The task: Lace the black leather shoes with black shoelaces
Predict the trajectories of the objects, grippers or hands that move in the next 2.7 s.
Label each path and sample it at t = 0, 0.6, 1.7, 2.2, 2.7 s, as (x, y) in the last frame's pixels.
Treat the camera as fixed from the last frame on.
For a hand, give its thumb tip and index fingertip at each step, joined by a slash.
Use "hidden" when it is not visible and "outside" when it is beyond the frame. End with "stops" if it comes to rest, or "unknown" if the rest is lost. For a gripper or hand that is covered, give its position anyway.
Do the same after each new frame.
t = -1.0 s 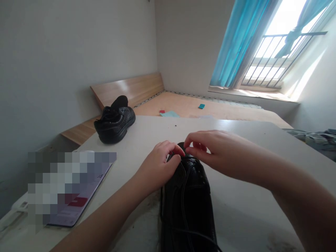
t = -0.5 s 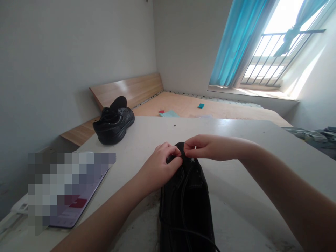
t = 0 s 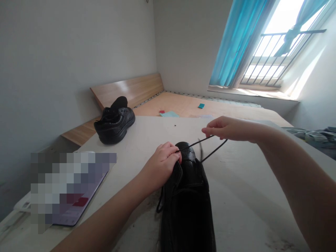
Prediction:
black shoelace: (210, 142) (216, 120) (199, 113) (194, 134) (187, 126)
left hand: (178, 153)/(179, 164) (177, 151)/(179, 161) (183, 157)/(184, 167) (178, 140)/(176, 155) (182, 147)/(177, 157)
right hand: (199, 133)/(207, 138) (224, 95)/(230, 107) (207, 84)/(212, 114) (179, 139)/(192, 152) (188, 111)/(197, 127)

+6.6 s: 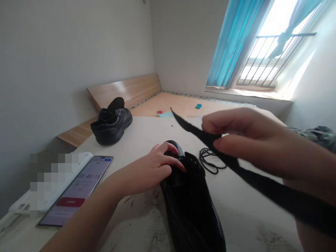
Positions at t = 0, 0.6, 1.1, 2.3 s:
black leather shoe: (191, 200) (181, 210) (184, 206) (192, 207)
black insole: hidden (201, 194) (190, 180) (195, 182)
left hand: (168, 170)/(186, 176) (165, 154)/(173, 163) (173, 154)/(173, 152) (177, 180)/(193, 184)

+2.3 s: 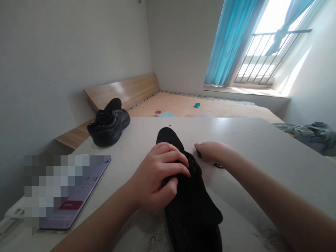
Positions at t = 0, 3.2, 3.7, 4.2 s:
black leather shoe: (188, 206) (180, 206) (177, 196) (175, 190)
black leather shoe: (108, 128) (110, 122) (110, 123) (109, 126)
black shoelace: (210, 160) (178, 170) (175, 162) (174, 156)
black insole: (192, 181) (186, 174) (182, 166) (179, 159)
left hand: (174, 180)/(190, 183) (117, 135)/(105, 121) (112, 136)/(100, 123) (108, 134)/(105, 126)
right hand: (196, 160)/(196, 154) (234, 222)/(226, 234) unknown

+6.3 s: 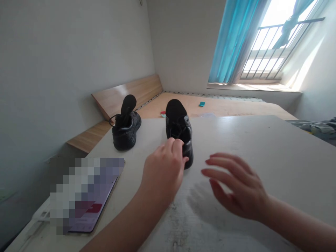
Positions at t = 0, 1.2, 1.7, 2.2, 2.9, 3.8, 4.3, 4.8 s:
black leather shoe: (180, 139) (215, 177) (219, 179) (224, 190) (227, 193) (223, 196) stops
black shoelace: (177, 129) (216, 157) (219, 158) (222, 166) (220, 172) (251, 167) stops
black insole: (177, 119) (213, 155) (215, 157) (218, 165) (218, 174) (211, 178) (210, 167) (305, 134)
right hand: (211, 181)/(201, 173) (223, 161)/(229, 168) (223, 161)/(231, 170) (228, 169)/(236, 180) (229, 167)/(230, 170) (230, 148)/(219, 141) (221, 151)/(209, 143) (287, 114)/(276, 136)

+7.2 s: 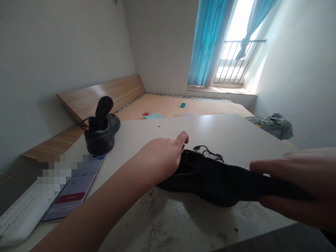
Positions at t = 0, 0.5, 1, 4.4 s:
left hand: (180, 150)/(185, 147) (191, 191)/(183, 162) (190, 196)/(183, 165) (192, 197)/(186, 161)

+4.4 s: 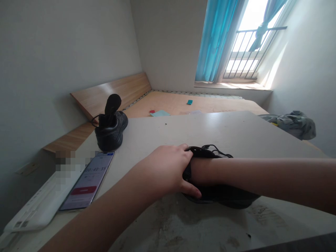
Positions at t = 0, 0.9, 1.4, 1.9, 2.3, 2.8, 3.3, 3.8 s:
black leather shoe: (210, 188) (209, 187) (209, 180) (208, 180) (208, 181) (204, 187) (200, 189) (194, 185)
black shoelace: (217, 150) (217, 150) (217, 150) (217, 150) (217, 150) (217, 150) (217, 150) (210, 159)
left hand: (202, 199)/(194, 160) (200, 198)/(190, 162) (201, 198)/(190, 164) (200, 197)/(190, 164) (201, 197)/(190, 164) (191, 195)/(193, 190) (192, 218)/(201, 209) (202, 212)/(206, 201)

